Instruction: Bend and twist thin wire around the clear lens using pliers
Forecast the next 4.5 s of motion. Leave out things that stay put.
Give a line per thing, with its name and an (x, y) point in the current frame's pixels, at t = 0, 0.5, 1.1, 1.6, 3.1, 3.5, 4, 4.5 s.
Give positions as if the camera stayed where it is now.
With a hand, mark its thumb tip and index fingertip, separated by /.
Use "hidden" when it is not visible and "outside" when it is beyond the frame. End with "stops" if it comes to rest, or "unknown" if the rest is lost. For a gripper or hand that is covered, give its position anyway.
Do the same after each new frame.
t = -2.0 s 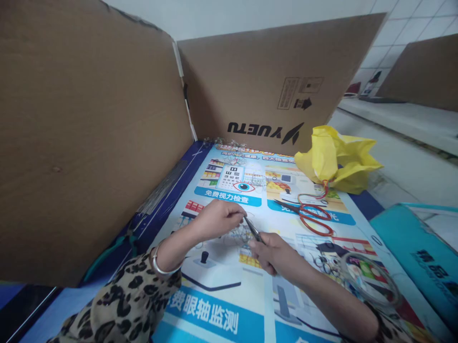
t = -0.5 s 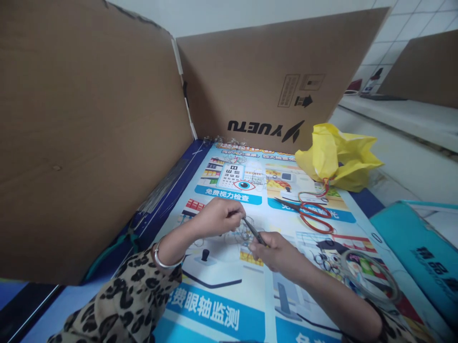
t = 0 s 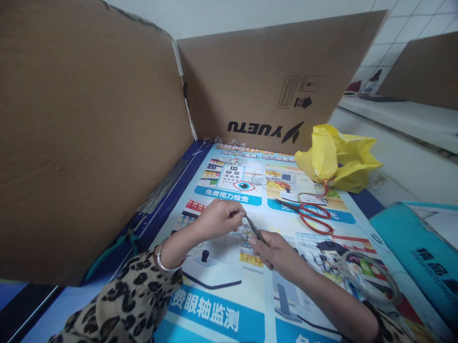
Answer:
left hand: (238, 216)/(242, 224) (241, 216)/(243, 224) (237, 219)/(239, 228) (238, 219)/(239, 228) (244, 219)/(245, 227) (245, 220)/(248, 227) (249, 217)/(252, 224) (248, 219)/(252, 225)
right hand: (248, 238)/(259, 252) (248, 237)/(257, 250) (247, 243)/(255, 254) (251, 250)/(254, 262) (251, 245)/(263, 259) (252, 241)/(260, 254) (253, 238)/(259, 250) (254, 239)/(258, 248)

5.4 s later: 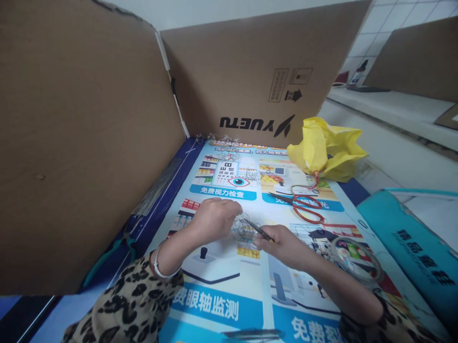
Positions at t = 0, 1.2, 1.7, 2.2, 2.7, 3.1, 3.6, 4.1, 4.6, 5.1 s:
yellow-handled needle-nose pliers: (263, 233) (258, 222) (258, 221) (276, 207) (275, 208) (275, 207) (275, 207) (274, 207) (267, 216) (265, 222)
looped thin silver wire piece: (242, 227) (247, 234) (248, 234) (241, 225) (241, 227) (241, 227) (247, 228) (246, 227) (247, 232) (244, 238)
left hand: (231, 213)/(238, 215) (240, 221)/(239, 224) (246, 221)/(242, 223) (229, 209)/(234, 212) (230, 217)/(234, 220) (230, 217)/(233, 219) (233, 224)/(238, 225) (229, 219)/(232, 221) (233, 224)/(236, 225) (232, 225)/(233, 226)
right hand: (255, 241)/(265, 247) (250, 229)/(255, 233) (256, 226)/(259, 230) (265, 213)/(267, 217) (264, 214)/(266, 217) (264, 215)/(266, 217) (263, 214)/(266, 216) (265, 215)/(266, 217) (259, 226)/(260, 228) (256, 232)/(258, 236)

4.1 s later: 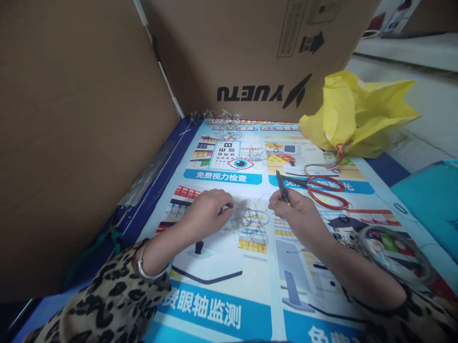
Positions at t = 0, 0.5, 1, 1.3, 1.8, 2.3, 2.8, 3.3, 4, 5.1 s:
yellow-handled needle-nose pliers: (284, 191) (275, 203) (272, 211) (274, 208) (277, 209) (277, 208) (277, 208) (277, 208) (276, 206) (279, 203)
looped thin silver wire piece: (249, 216) (250, 223) (247, 230) stops
left hand: (228, 208)/(232, 211) (233, 214)/(237, 215) (232, 215)/(233, 216) (231, 214)/(231, 215) (232, 215)/(233, 216) (232, 215)/(234, 216) (232, 217)/(236, 217) (233, 218)/(238, 216) stops
right hand: (272, 201)/(274, 204) (265, 215)/(266, 218) (261, 223)/(264, 227) (260, 220)/(262, 223) (264, 219)/(261, 223) (264, 217)/(260, 223) (264, 215)/(261, 221) (265, 216)/(259, 221) (264, 213)/(260, 221) (268, 215)/(261, 220)

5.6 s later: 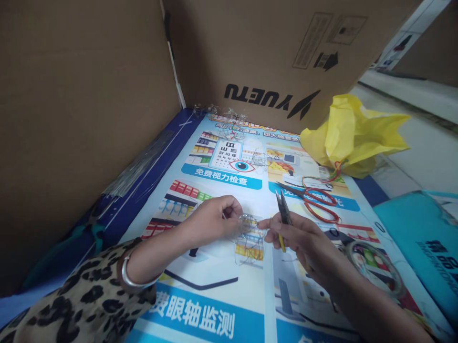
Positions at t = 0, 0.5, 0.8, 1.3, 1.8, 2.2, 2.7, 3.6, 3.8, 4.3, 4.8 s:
yellow-handled needle-nose pliers: (284, 212) (285, 210) (279, 211) (275, 217) (274, 231) (270, 234) (273, 234) (271, 230) (271, 230) (277, 230) (270, 238)
right hand: (271, 222)/(263, 225) (274, 223)/(277, 229) (271, 219)/(276, 225) (275, 223)/(272, 222) (281, 237)/(281, 241) (280, 241)/(280, 244) (277, 240)/(280, 249) (271, 244)/(282, 263) (269, 244)/(281, 261) (276, 239)/(284, 251) (272, 244)/(279, 248)

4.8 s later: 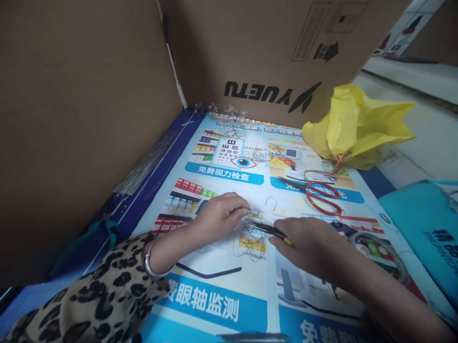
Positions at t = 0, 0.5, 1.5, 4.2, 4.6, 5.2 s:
yellow-handled needle-nose pliers: (272, 231) (270, 230) (269, 231) (301, 204) (297, 200) (289, 193)
looped thin silver wire piece: (250, 233) (249, 235) (248, 237) (230, 209) (238, 226) (236, 229)
left hand: (247, 210)/(249, 215) (247, 211)/(250, 217) (247, 214)/(249, 218) (222, 207)/(232, 196) (230, 223)/(241, 211) (229, 222)/(241, 213)
right hand: (274, 236)/(281, 240) (272, 237)/(282, 241) (267, 241)/(280, 251) (307, 209)/(308, 207) unknown

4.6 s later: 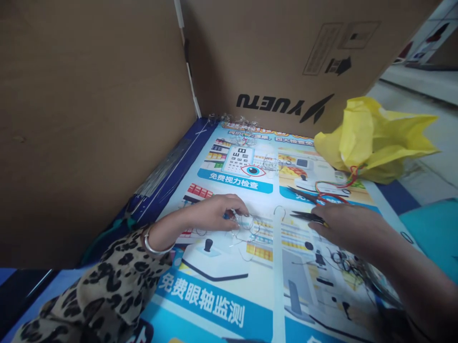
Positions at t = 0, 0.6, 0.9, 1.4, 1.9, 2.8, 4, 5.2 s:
yellow-handled needle-nose pliers: (306, 211) (298, 204) (255, 214) (252, 221) (274, 212) (277, 214) (279, 214) (282, 221)
looped thin silver wire piece: (246, 232) (244, 235) (245, 238) (251, 242) (256, 231) (260, 237) (259, 231) (256, 227)
left hand: (239, 228)/(250, 218) (237, 228)/(250, 220) (241, 232)/(249, 225) (245, 236)/(250, 220) (245, 224)/(250, 215) (245, 231)/(265, 234) (260, 278)/(268, 273) (252, 242)/(245, 248)

